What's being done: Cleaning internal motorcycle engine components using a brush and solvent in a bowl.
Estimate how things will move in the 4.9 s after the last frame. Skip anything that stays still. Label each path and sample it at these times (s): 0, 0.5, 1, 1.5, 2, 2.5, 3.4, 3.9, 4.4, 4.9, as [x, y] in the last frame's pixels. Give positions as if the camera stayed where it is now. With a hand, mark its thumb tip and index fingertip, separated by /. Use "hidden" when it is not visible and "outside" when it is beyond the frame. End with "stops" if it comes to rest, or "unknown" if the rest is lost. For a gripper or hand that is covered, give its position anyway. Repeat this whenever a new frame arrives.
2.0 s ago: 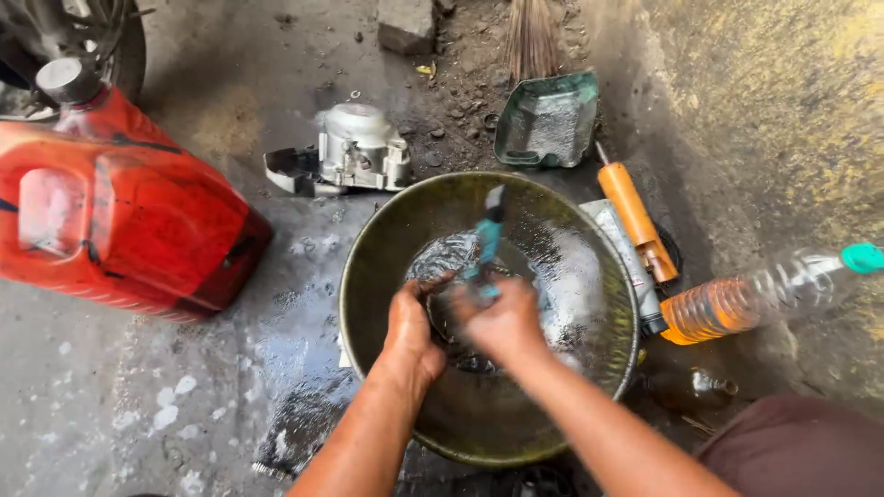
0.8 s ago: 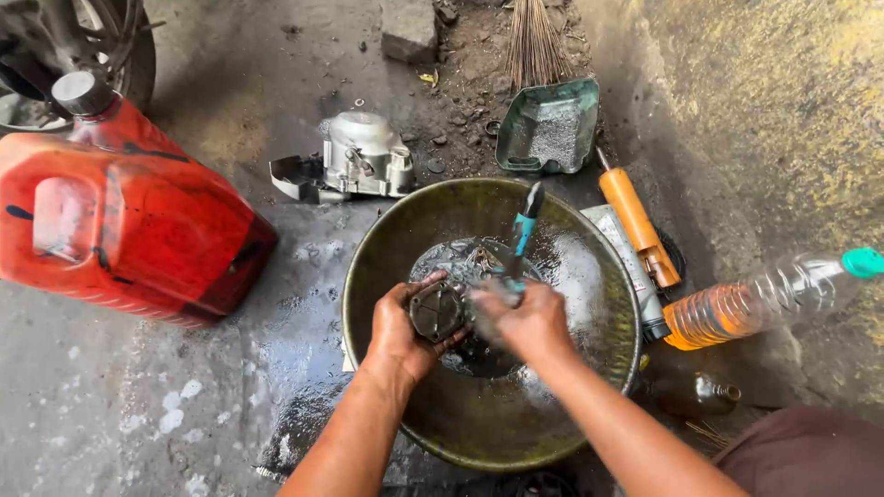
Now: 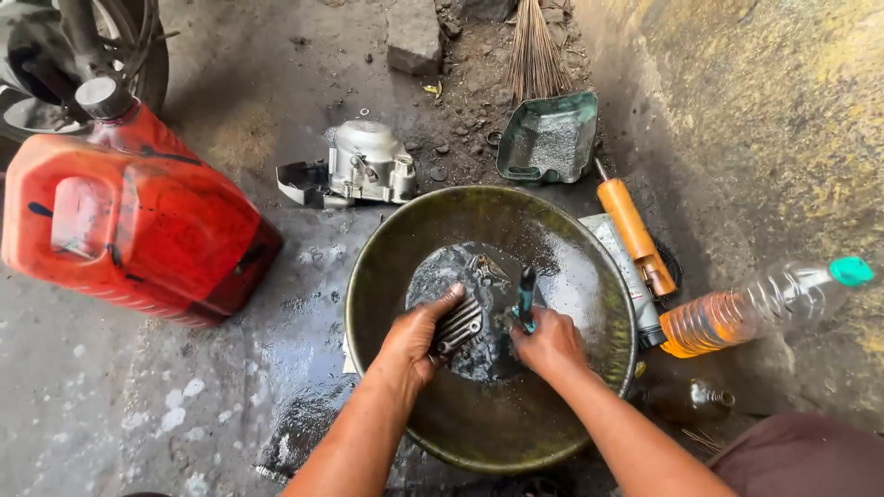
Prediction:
teal and black handled brush: [525, 306] [492, 306] [486, 319] [490, 311] [526, 306] [512, 278] [513, 276] [528, 280] [485, 300] [518, 299]
left hand: [458, 289]/[461, 305] [443, 299]/[467, 293] [444, 306]/[474, 305] [438, 301]/[462, 300] [429, 297]/[448, 297] [457, 345]/[459, 333] [473, 331]/[468, 321] [465, 322]/[468, 300] [432, 291]/[456, 288] [435, 286]/[462, 280]
right hand: [513, 326]/[525, 319] [463, 326]/[472, 304] [469, 329]/[475, 312] [470, 317]/[471, 307] [512, 313]/[521, 310] [479, 300]/[483, 293] [488, 297]/[489, 284] [510, 297]/[519, 289] [469, 319]/[471, 305] [477, 318]/[480, 302]

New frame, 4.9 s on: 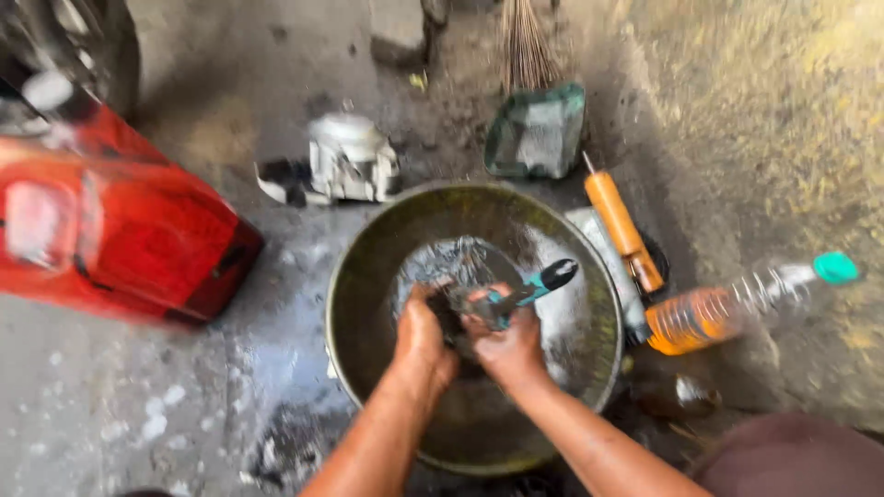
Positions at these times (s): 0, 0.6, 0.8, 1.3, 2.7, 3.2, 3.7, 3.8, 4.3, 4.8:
teal and black handled brush: [514, 300] [501, 319] [500, 317] [501, 310] [523, 289] [524, 287] [497, 311] [510, 296] [503, 292] [532, 300]
left hand: [429, 288]/[457, 281] [420, 286]/[444, 279] [409, 285]/[439, 279] [428, 291]/[452, 282] [430, 292]/[453, 285] [433, 279]/[429, 270] [424, 283]/[450, 273] [429, 286]/[456, 277] [427, 294]/[449, 293] [421, 294]/[448, 287]
right hand: [472, 321]/[475, 304] [460, 326]/[463, 311] [459, 324]/[460, 308] [464, 315]/[468, 305] [465, 293]/[473, 283] [505, 300]/[510, 286] [461, 318]/[464, 300] [467, 322]/[471, 302] [468, 314]/[466, 302] [517, 306]/[534, 296]

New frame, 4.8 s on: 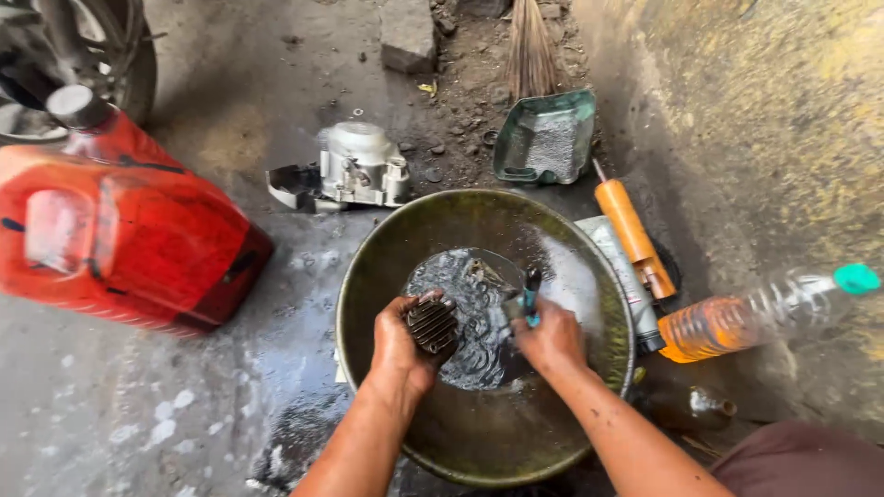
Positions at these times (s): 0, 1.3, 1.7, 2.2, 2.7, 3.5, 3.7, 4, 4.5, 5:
teal and black handled brush: [528, 304] [480, 319] [499, 289] [524, 285] [506, 293] [524, 298] [518, 275] [517, 276] [523, 309] [514, 281]
small finned metal engine cover: [431, 326] [428, 326] [444, 324] [429, 325] [430, 326] [434, 324] [440, 326] [445, 315] [442, 311] [452, 301]
left hand: [415, 298]/[443, 291] [423, 306]/[459, 304] [409, 298]/[450, 297] [432, 335]/[435, 313] [438, 333]/[437, 310] [445, 333]/[431, 320] [448, 331]/[439, 311] [446, 333]/[440, 315] [453, 316]/[433, 303] [454, 312]/[440, 285]
right hand: [513, 310]/[530, 300] [457, 333]/[448, 311] [457, 311]/[458, 299] [487, 310]/[500, 305] [472, 310]/[474, 298] [499, 317]/[508, 315] [469, 307]/[479, 298] [475, 306]/[483, 299] [504, 310]/[515, 315] [477, 296]/[480, 284]

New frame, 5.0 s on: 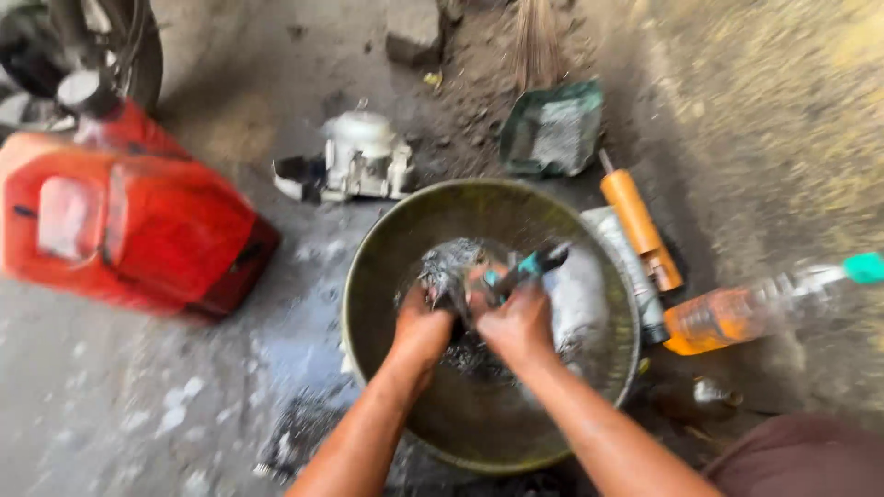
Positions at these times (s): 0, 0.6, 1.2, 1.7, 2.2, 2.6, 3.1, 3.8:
teal and black handled brush: [510, 279] [497, 285] [510, 275] [525, 280] [505, 285] [510, 316] [447, 387] [447, 387]
small finned metal engine cover: [449, 300] [429, 312] [442, 324] [441, 314] [434, 318] [424, 317] [453, 289] [435, 311]
small grimy solvent bottle: [695, 399] [695, 399] [695, 399] [695, 399] [695, 399] [695, 399] [681, 436] [793, 439]
left hand: [450, 310]/[437, 283] [439, 314]/[430, 276] [446, 333]/[443, 310] [438, 325]/[427, 304] [423, 287]/[434, 281] [411, 282]/[427, 281] [454, 273]/[436, 276] [409, 291]/[434, 266]
right hand: [473, 295]/[477, 282] [473, 295]/[476, 280] [462, 305]/[468, 287] [495, 303]/[509, 299] [475, 305]/[479, 296] [507, 331]/[504, 310] [686, 397]/[709, 369] [769, 351]/[799, 294]

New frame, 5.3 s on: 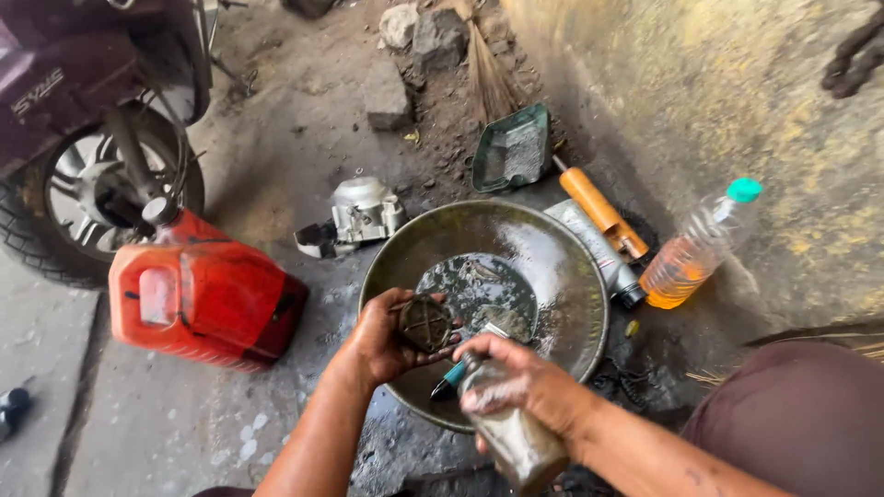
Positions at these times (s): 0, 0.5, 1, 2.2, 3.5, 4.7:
small finned metal engine cover: [424, 323] [428, 323] [424, 312] [433, 310] [422, 298] [463, 276]
small grimy solvent bottle: [511, 428] [501, 435] [494, 444] [506, 431] [505, 429] [573, 302]
left hand: [407, 293]/[443, 297] [418, 291]/[453, 300] [416, 278]/[448, 286] [418, 270]/[453, 285] [409, 260]/[449, 281] [447, 241]/[480, 268]
right hand: [465, 415]/[454, 370] [462, 415]/[448, 372] [469, 409]/[455, 362] [465, 403]/[451, 363] [468, 409]/[451, 363] [537, 305]/[573, 234]

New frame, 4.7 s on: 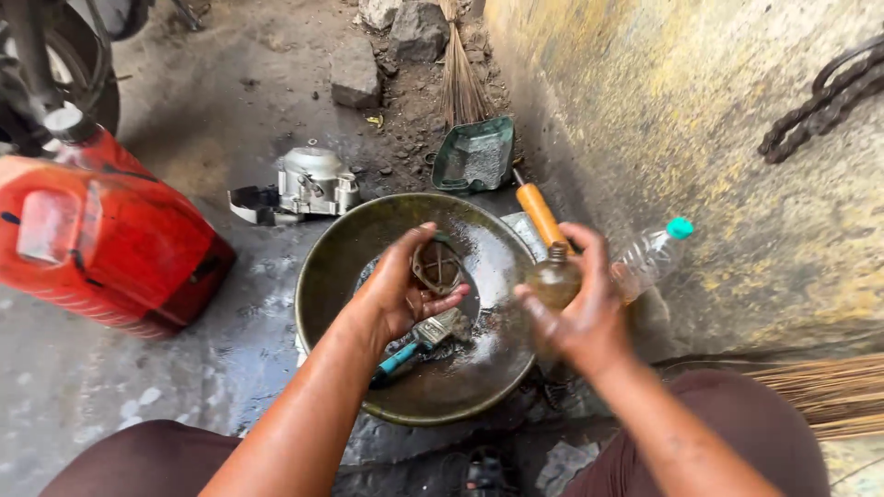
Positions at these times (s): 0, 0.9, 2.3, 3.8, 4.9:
teal and black handled brush: [406, 353] [406, 353] [406, 353] [409, 347] [423, 317]
small finned metal engine cover: [438, 265] [418, 245] outside hidden hidden
small grimy solvent bottle: [555, 297] [595, 357] hidden [552, 365] [552, 365]
small dark metal engine part: hidden hidden hidden [395, 298] [378, 336]
left hand: [429, 228]/[454, 260] [448, 258]/[432, 227] outside [396, 308]/[378, 270] [366, 316]/[381, 313]
right hand: [515, 298]/[556, 236] [579, 354]/[599, 319] unknown

